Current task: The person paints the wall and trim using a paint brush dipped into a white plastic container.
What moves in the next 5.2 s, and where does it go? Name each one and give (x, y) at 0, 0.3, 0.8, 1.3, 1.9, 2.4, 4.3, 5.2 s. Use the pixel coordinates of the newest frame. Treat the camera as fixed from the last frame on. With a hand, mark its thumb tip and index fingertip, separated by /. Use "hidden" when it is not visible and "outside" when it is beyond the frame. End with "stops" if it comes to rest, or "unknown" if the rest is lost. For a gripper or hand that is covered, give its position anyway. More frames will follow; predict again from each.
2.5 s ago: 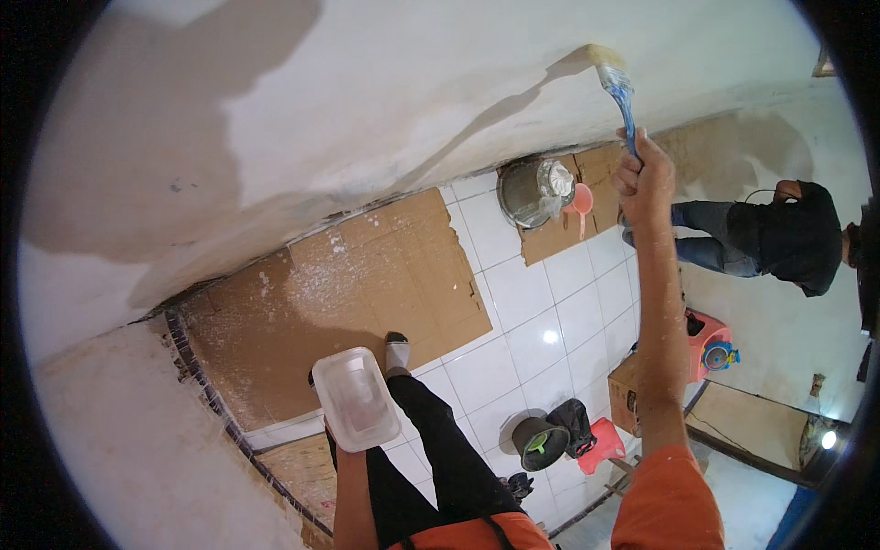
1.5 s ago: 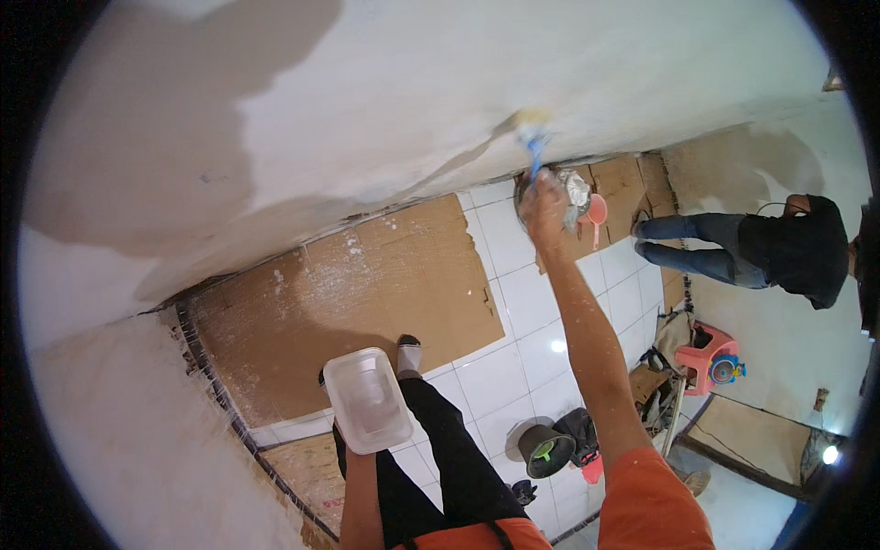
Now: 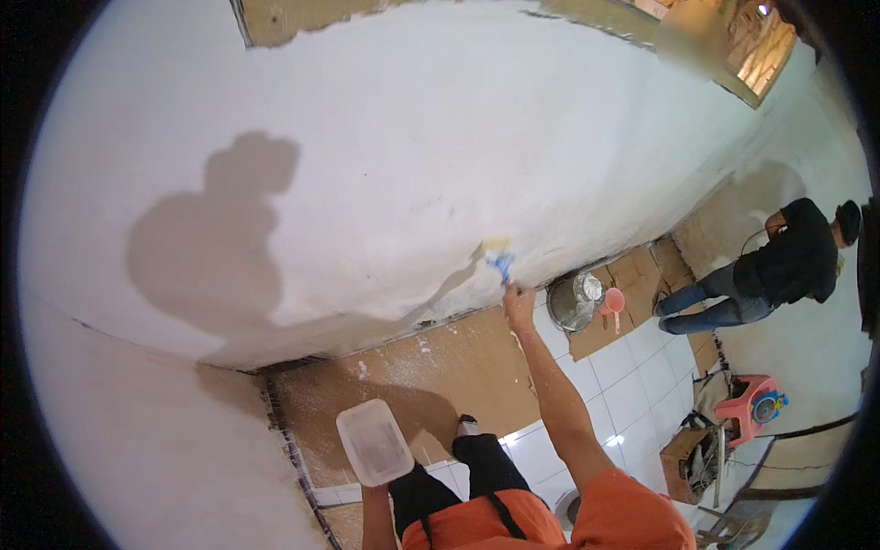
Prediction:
blue-handled paint brush: (502, 264) (509, 226) (498, 247) (535, 129) (494, 196) (507, 210) (581, 129) (629, 90)
white plastic container: (374, 441) (338, 441) (315, 437) (328, 439) (336, 434) (312, 403) (322, 402) (334, 419)
left hand: (350, 446)/(363, 426) (319, 453)/(324, 427) (294, 443)/(309, 414) (306, 448)/(316, 420) (316, 448)/(325, 423) (294, 415)/(304, 391) (298, 410)/(313, 389) (312, 436)/(322, 406)
right hand: (511, 282)/(505, 290) (522, 245)/(514, 255) (513, 257)/(504, 267) (548, 161)/(537, 187) (503, 219)/(497, 233) (522, 226)/(510, 233) (600, 144)/(588, 154) (648, 116)/(633, 122)

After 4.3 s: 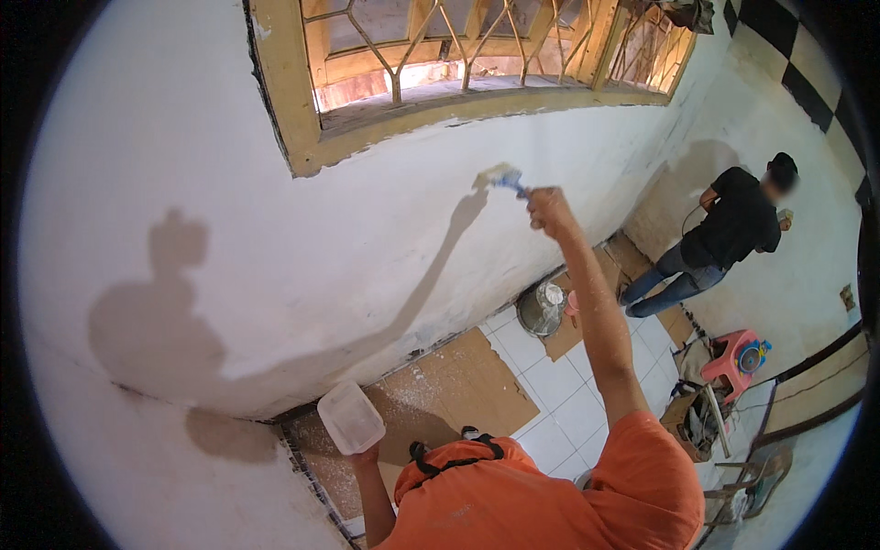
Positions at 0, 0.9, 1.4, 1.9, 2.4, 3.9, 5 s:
blue-handled paint brush: (512, 181) (543, 146) (511, 242) (530, 159) (528, 209) (439, 371) (441, 376)
white plastic container: (351, 418) (365, 428) (389, 424) (400, 430) (413, 422) (437, 374) (436, 370)
left hand: (332, 429)/(342, 409) (350, 444)/(353, 420) (373, 438)/(379, 414) (384, 444)/(391, 424) (395, 435)/(404, 413) (410, 382)/(427, 363) (446, 381)/(447, 361)
right hand: (526, 190)/(519, 198) (558, 163)/(548, 168) (517, 247)/(515, 254) (542, 177)/(531, 183) (534, 214)/(529, 217) (469, 389)/(461, 375) (467, 398)/(460, 381)

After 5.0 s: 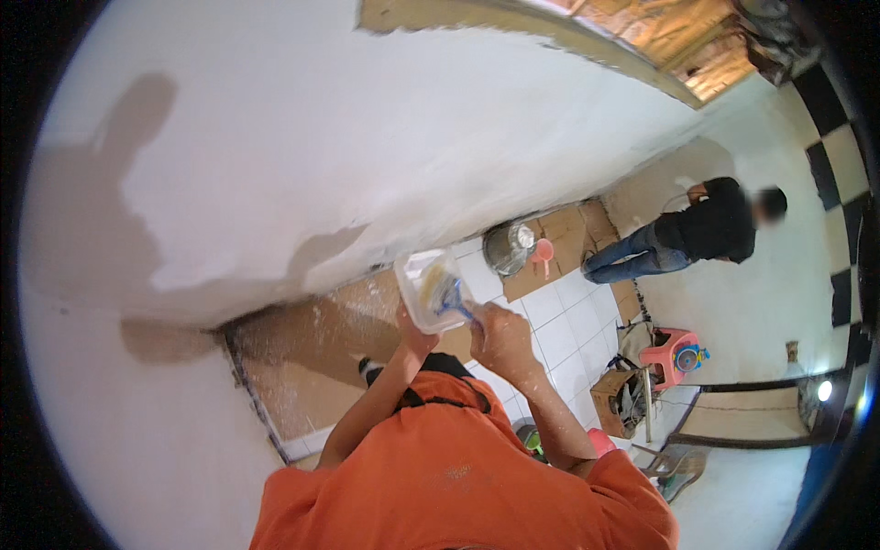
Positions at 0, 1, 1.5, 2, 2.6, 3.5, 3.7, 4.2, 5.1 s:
blue-handled paint brush: (451, 297) (623, 125) (552, 184) (616, 122) (613, 136) (613, 134) (612, 123) (542, 179) (556, 164)
white plastic container: (433, 289) (475, 260) (464, 284) (445, 293) (439, 299) (424, 303) (423, 305) (410, 299) (420, 301)
left hand: (445, 303)/(446, 281) (464, 260)/(474, 241) (475, 293)/(460, 271) (426, 301)/(440, 278) (426, 316)/(429, 285) (410, 318)/(416, 292) (404, 312)/(414, 286) (391, 307)/(404, 284) (399, 313)/(409, 288)
right hand: (478, 326)/(471, 306) (630, 151)/(611, 153) (563, 193)/(555, 204) (625, 148)/(611, 151) (624, 155)/(612, 160) (623, 151)/(611, 157) (619, 149)/(602, 150) (548, 192)/(541, 198) (565, 183)/(555, 188)

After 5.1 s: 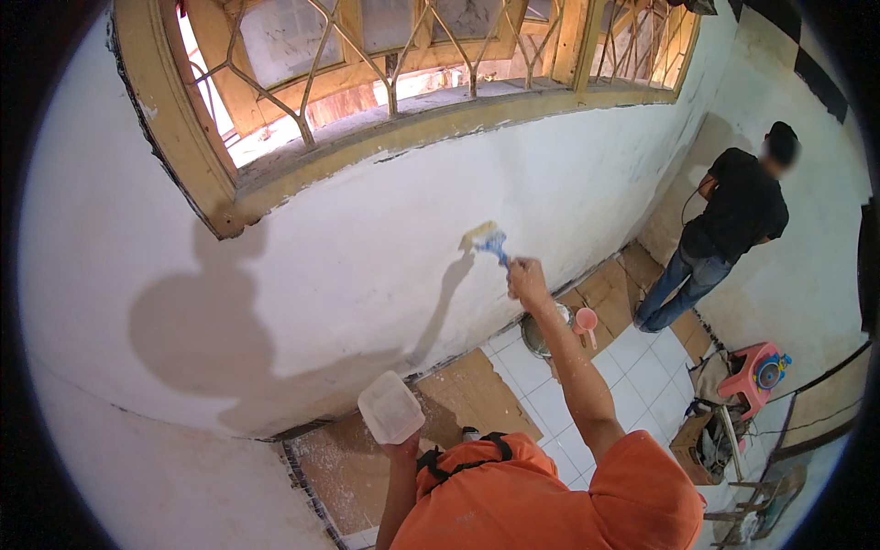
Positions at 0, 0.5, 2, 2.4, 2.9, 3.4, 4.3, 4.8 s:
blue-handled paint brush: (494, 245) (486, 239) (494, 208) (485, 250) (468, 261) (451, 352) (354, 416) (372, 400)
left hand: (369, 421)/(379, 398) (368, 419)/(379, 400) (417, 413)/(399, 393) (377, 419)/(391, 399) (365, 418)/(383, 397) (358, 423)/(383, 395) (367, 417)/(382, 402) (369, 413)/(389, 400)
right hand: (509, 260)/(502, 270) (498, 260)/(487, 267) (507, 231)/(494, 236) (492, 259)/(488, 267) (476, 279)/(468, 285) (472, 382)/(471, 360) (365, 421)/(353, 409) (376, 404)/(374, 395)

